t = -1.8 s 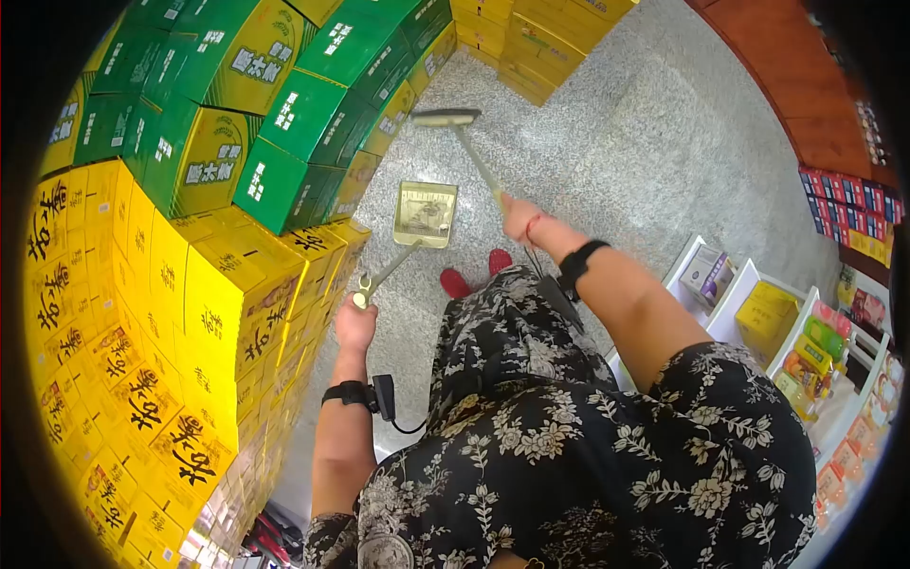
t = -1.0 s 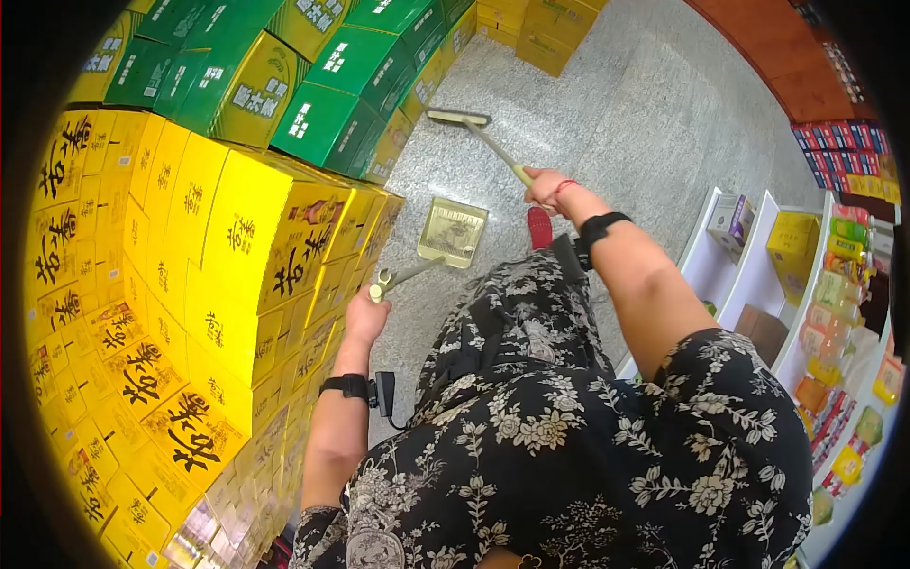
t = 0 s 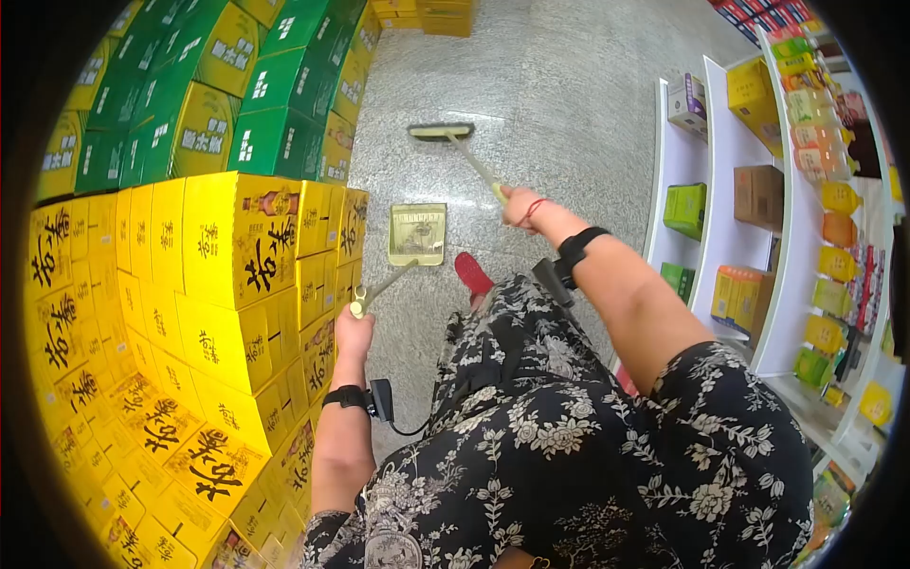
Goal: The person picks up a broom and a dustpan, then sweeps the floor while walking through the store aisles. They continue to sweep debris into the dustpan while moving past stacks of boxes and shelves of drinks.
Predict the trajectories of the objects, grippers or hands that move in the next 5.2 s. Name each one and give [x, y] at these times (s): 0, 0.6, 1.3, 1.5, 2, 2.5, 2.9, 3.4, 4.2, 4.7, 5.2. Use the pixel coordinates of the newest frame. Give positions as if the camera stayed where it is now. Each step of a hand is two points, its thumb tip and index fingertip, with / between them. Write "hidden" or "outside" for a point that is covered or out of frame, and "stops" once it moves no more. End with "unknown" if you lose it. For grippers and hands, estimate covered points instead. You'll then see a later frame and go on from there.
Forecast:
pale green broom: [456, 144] [565, 227] [572, 275] [584, 284] [651, 329] [512, 410] [626, 413] [560, 450] [569, 463] [521, 472] [450, 472]
pale green long-handled dustpan: [417, 239] [484, 262] [532, 278] [534, 285] [516, 346] [496, 385] [506, 414] [530, 438] [521, 479] [472, 481] [428, 488]
left hand: [369, 315]/[362, 305] [419, 325]/[413, 314] [457, 334]/[451, 324] [459, 338]/[453, 326] [445, 382]/[439, 367] [442, 412]/[437, 399] [448, 437]/[444, 425] [485, 460]/[482, 449] [475, 504]/[471, 495] [435, 513]/[430, 505] [397, 516]/[392, 508]
right hand: [512, 216]/[503, 192] [635, 329]/[627, 292] [609, 371]/[603, 337] [622, 397]/[618, 362] [614, 381]/[623, 362] [552, 478]/[557, 448] [599, 470]/[611, 450] [563, 505]/[571, 481] [561, 513]/[569, 493] [554, 511]/[557, 490] [494, 510]/[490, 493]

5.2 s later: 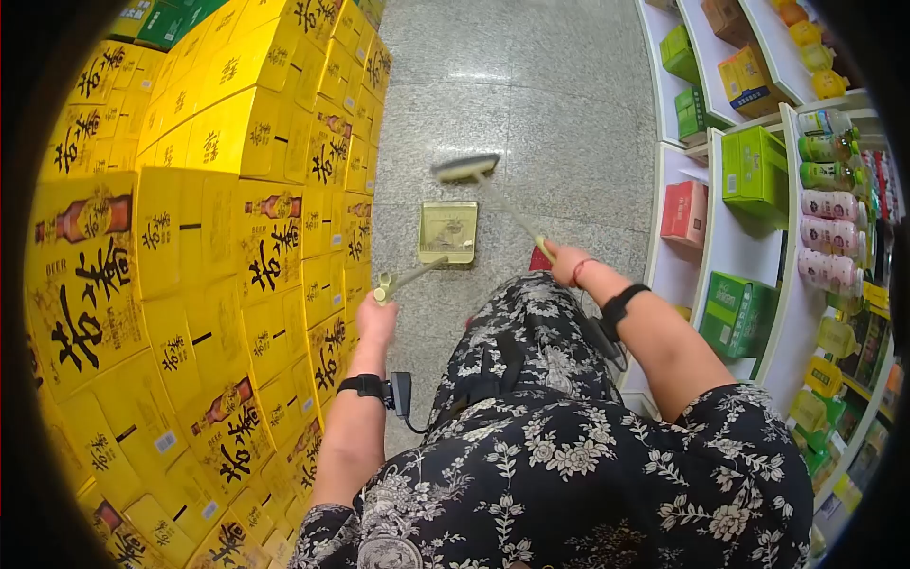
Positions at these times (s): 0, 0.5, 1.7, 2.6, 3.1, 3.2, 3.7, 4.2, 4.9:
pale green broom: [479, 179] [406, 209] [358, 274] [364, 398] [411, 357] [428, 395] [523, 405] [570, 386] [619, 445]
pale green long-handled dustpan: [446, 236] [378, 290] [349, 312] [351, 396] [387, 399] [397, 401] [446, 409] [502, 420] [501, 454]
left hand: [392, 303]/[385, 293] [346, 353]/[341, 346] [332, 385]/[328, 375] [334, 437]/[330, 429] [356, 447]/[352, 440] [362, 447]/[359, 439] [399, 451]/[396, 441] [438, 459]/[437, 449] [441, 484]/[438, 473]
right hand: [555, 270]/[544, 243] [515, 293]/[504, 256] [466, 330]/[452, 293] [452, 463]/[444, 431] [452, 424]/[448, 397] [464, 443]/[458, 417] [563, 477]/[569, 448] [564, 448]/[570, 425] [594, 490]/[603, 474]

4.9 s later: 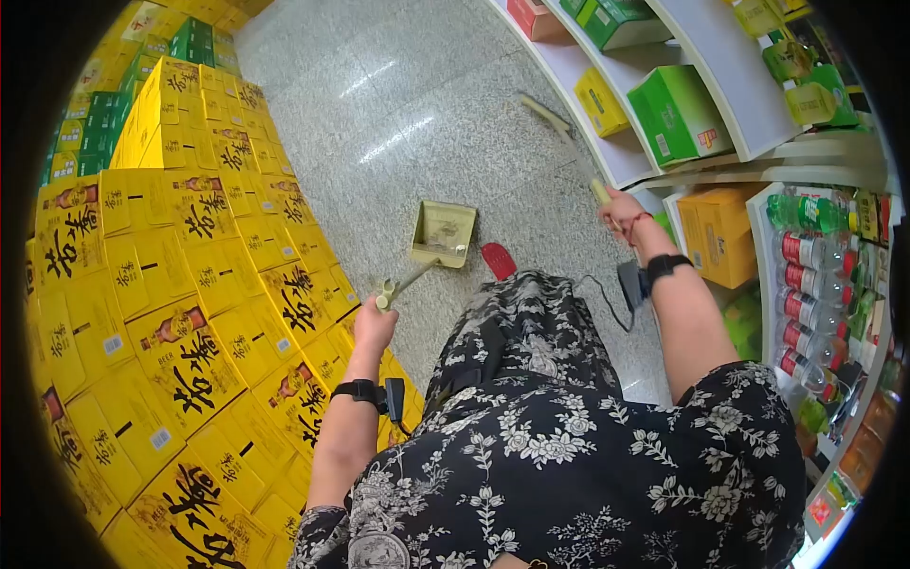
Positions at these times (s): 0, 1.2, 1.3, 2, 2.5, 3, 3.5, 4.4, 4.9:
pale green broom: [562, 131] [624, 235] [626, 243] [639, 296] [620, 333] [623, 384] [614, 422] [659, 419] [616, 478]
pale green long-handled dustpan: [442, 236] [497, 314] [513, 315] [565, 352] [570, 368] [562, 413] [547, 451] [586, 474] [590, 483]
left hand: [392, 313]/[385, 303] [453, 373]/[444, 364] [467, 376]/[458, 367] [530, 413]/[520, 402] [532, 430]/[524, 421] [532, 460]/[525, 453] [520, 489]/[514, 482] [563, 505]/[557, 500] [574, 512]/[568, 507]
right hand: [599, 216]/[596, 195] [635, 313]/[637, 285] [630, 320]/[631, 293] [691, 373]/[686, 341] [656, 403]/[649, 375] [675, 434]/[672, 405] [636, 462]/[635, 441] [665, 452]/[666, 440] [674, 487]/[668, 469]

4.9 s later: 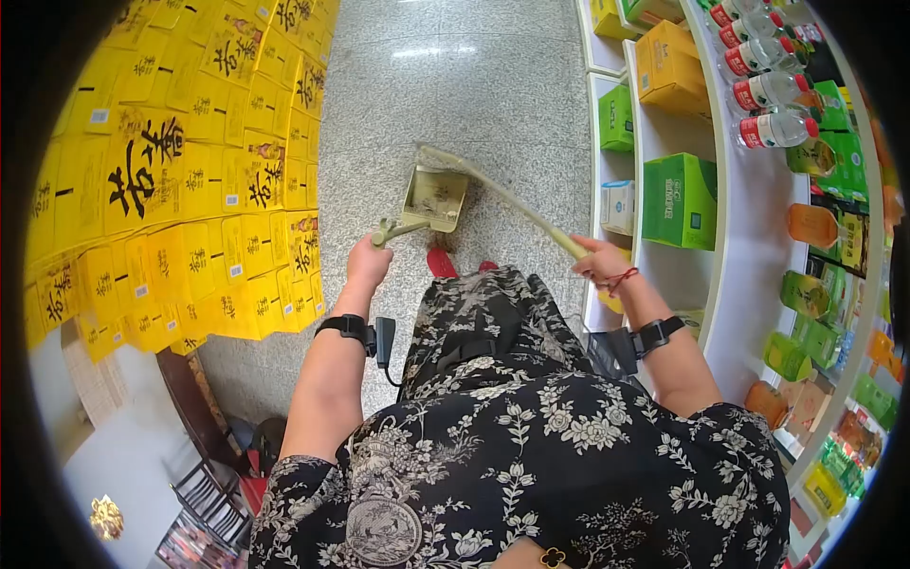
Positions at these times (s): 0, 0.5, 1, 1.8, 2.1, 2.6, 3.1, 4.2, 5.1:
pale green broom: [476, 175] [512, 164] [352, 296] [306, 333] [311, 373] [346, 372] [332, 445] [263, 467] [213, 433]
pale green long-handled dustpan: [434, 202] [400, 258] [337, 305] [297, 368] [306, 379] [331, 410] [328, 442] [283, 474] [241, 452]
left hand: [387, 253]/[384, 242] [352, 322]/[347, 313] [321, 356]/[317, 347] [298, 420]/[297, 414] [304, 423]/[302, 415] [321, 449]/[317, 442] [318, 474]/[314, 465] [290, 500]/[287, 494] [251, 481]/[250, 477]
right hand: [575, 269]/[569, 236] [522, 244]/[525, 219] [434, 353]/[428, 318] [383, 373]/[367, 354] [388, 414]/[378, 384] [397, 417]/[391, 400] [403, 483]/[394, 460] [303, 492]/[296, 475] [241, 452]/[237, 438]

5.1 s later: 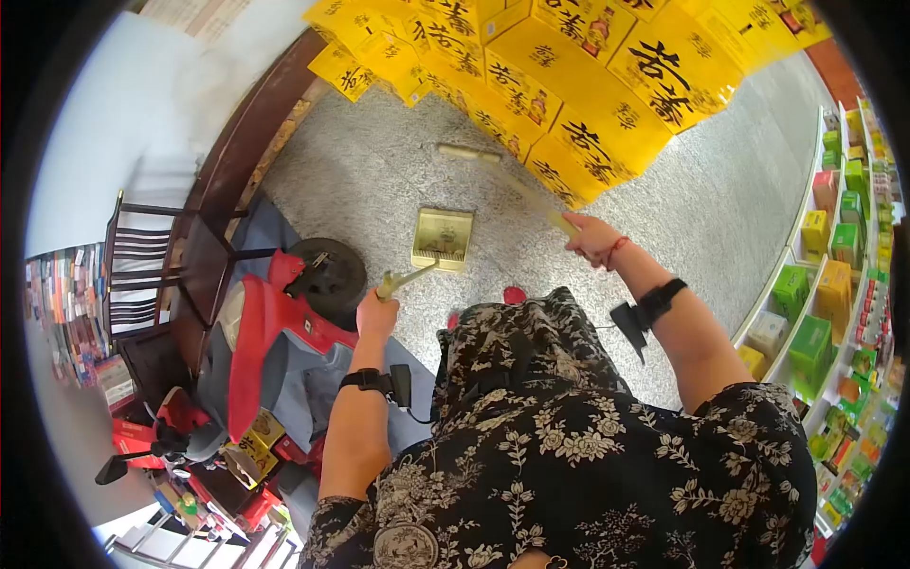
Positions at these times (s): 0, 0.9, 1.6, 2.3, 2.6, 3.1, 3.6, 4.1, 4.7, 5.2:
pale green broom: [495, 166] [359, 125] [314, 163] [306, 96] [288, 87] [260, 99] [224, 119] [252, 138] [356, 78] [401, 140]
pale green long-handled dustpan: [442, 242] [324, 202] [303, 184] [291, 132] [279, 131] [255, 140] [240, 153] [244, 156] [298, 124] [375, 143]
left hand: [392, 302]/[385, 292] [287, 253]/[287, 245] [270, 233]/[271, 229] [256, 183]/[257, 180] [246, 183]/[248, 183] [224, 191]/[226, 189] [215, 201]/[217, 200] [217, 204]/[220, 203] [248, 161]/[250, 158] [318, 158]/[323, 152]
right hand: [568, 247]/[559, 222] [407, 191]/[415, 165] [372, 196]/[375, 175] [350, 120]/[343, 110] [342, 95]/[337, 87] [290, 115]/[287, 115] [258, 116]/[256, 116] [285, 143]/[282, 139] [367, 143]/[383, 124] [426, 220]/[437, 198]

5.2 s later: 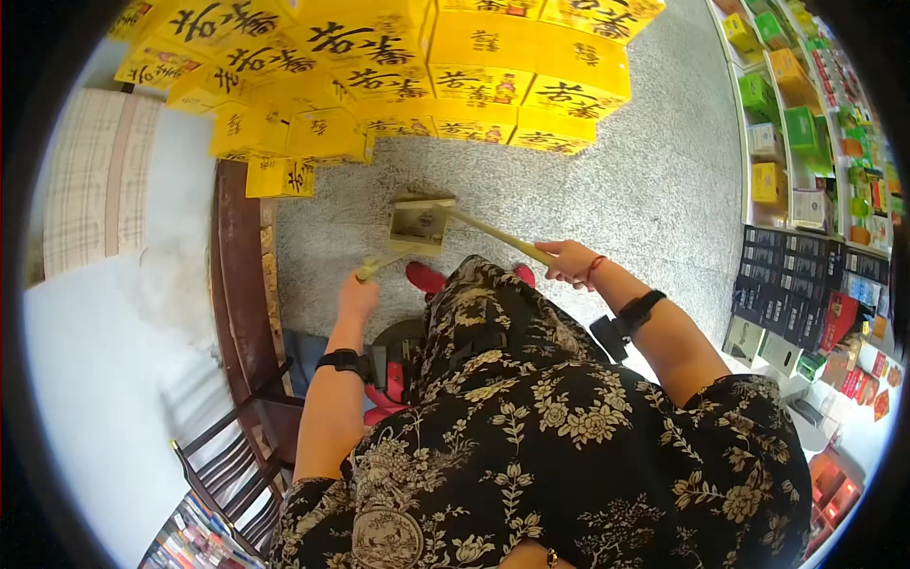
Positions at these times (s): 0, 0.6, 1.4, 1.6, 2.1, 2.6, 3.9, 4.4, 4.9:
pale green broom: [458, 215] [626, 204] [681, 232] [673, 244] [716, 265] [742, 267] [781, 273] [795, 268] [772, 308]
pale green long-handled dustpan: [417, 230] [539, 224] [588, 233] [617, 247] [683, 260] [720, 248] [773, 263] [775, 277] [761, 300]
left hand: [373, 286]/[368, 276] [480, 267]/[473, 259] [545, 265]/[541, 257] [579, 273]/[574, 262] [656, 280]/[649, 269] [706, 256]/[701, 246] [766, 278]/[762, 270] [767, 294]/[764, 288] [752, 317]/[749, 310]
right hand: [551, 277]/[535, 247] [648, 282]/[648, 259] [685, 305]/[686, 288] [676, 313]/[675, 296] [735, 356]/[733, 334] [738, 318]/[737, 305] [791, 333]/[786, 319] [789, 307]/[788, 295] [781, 362]/[777, 345]

